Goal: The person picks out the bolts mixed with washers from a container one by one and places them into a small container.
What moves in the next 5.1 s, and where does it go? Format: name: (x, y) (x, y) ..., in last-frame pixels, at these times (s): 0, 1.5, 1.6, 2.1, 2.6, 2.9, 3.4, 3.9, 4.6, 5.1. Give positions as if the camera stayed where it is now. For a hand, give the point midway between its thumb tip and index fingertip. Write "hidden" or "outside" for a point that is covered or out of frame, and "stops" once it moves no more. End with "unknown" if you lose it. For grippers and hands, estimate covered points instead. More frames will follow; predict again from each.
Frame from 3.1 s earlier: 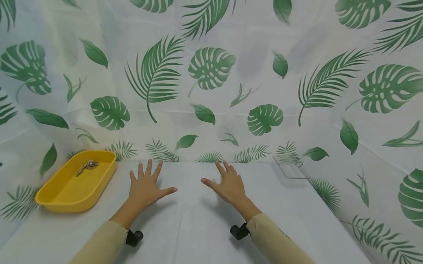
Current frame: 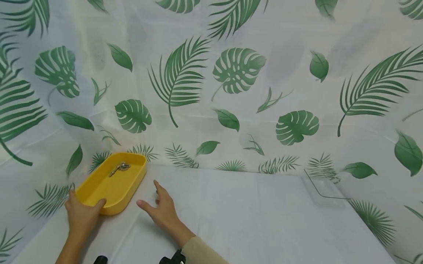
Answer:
yellow plastic tray: (112, 183) (140, 188) (141, 189) (151, 190) (163, 191) (170, 190) (185, 190) (201, 189) (221, 190) (232, 191)
left hand: (94, 194) (128, 191) (129, 191) (141, 192) (155, 192) (163, 192) (177, 191) (194, 189) (215, 190) (226, 191)
right hand: (154, 189) (169, 187) (170, 187) (180, 189) (192, 190) (200, 190) (214, 190) (230, 189) (250, 189) (261, 191)

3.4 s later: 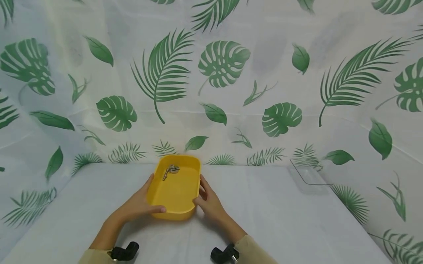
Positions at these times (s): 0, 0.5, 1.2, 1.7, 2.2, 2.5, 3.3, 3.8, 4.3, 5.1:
yellow plastic tray: (174, 187) (191, 185) (210, 184) (222, 185) (231, 186) stops
left hand: (167, 188) (184, 186) (205, 185) (216, 186) (220, 179) (213, 174) stops
right hand: (204, 185) (220, 183) (239, 182) (250, 183) (259, 184) (259, 184) (259, 183) (262, 174) (246, 168) (230, 169)

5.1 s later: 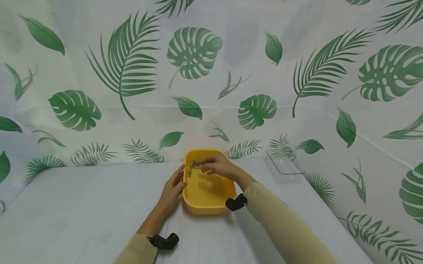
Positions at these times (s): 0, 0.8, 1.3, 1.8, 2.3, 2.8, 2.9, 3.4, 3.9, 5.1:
small silver bolt: (190, 172) (190, 172) (190, 172) (190, 172) (190, 172) (189, 173) (189, 173) (189, 173) (189, 172) (206, 162)
right hand: (208, 165) (203, 165) (202, 168) (201, 170) (199, 169) (196, 172) (196, 172) (195, 173) (195, 174) (212, 163)

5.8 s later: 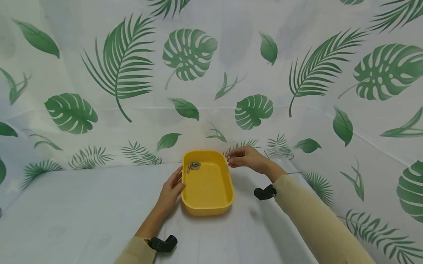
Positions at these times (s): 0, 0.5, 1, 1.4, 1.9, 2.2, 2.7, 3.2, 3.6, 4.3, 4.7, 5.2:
small silver bolt: (228, 158) (242, 152) (259, 149) (266, 150) (271, 152) (273, 154) (273, 160) (271, 162) stops
right hand: (235, 159) (249, 153) (265, 149) (272, 150) (278, 151) (279, 154) (279, 160) (278, 163) stops

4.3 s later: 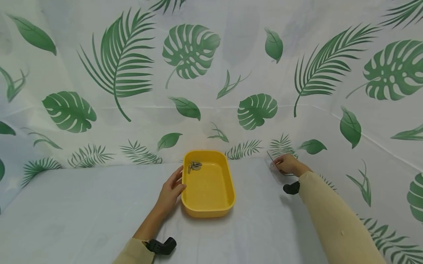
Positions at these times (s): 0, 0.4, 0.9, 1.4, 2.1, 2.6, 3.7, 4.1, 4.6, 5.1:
right hand: (281, 166) (281, 167) (281, 166) (283, 162) (272, 151) (252, 150) (215, 159) (207, 165) (201, 166) (200, 167)

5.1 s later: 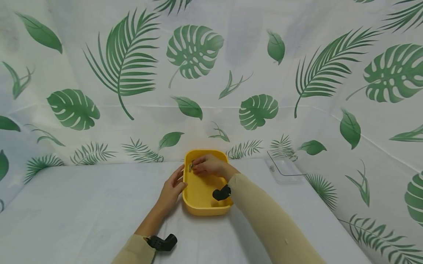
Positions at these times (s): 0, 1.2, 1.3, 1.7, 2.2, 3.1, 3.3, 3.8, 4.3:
small silver bolt: (190, 169) (189, 170) (189, 170) (188, 171) (188, 171) (191, 167) (195, 164) (204, 161) (219, 158)
right hand: (201, 166) (198, 166) (198, 166) (196, 168) (195, 168) (198, 166) (201, 165) (211, 161) (226, 158)

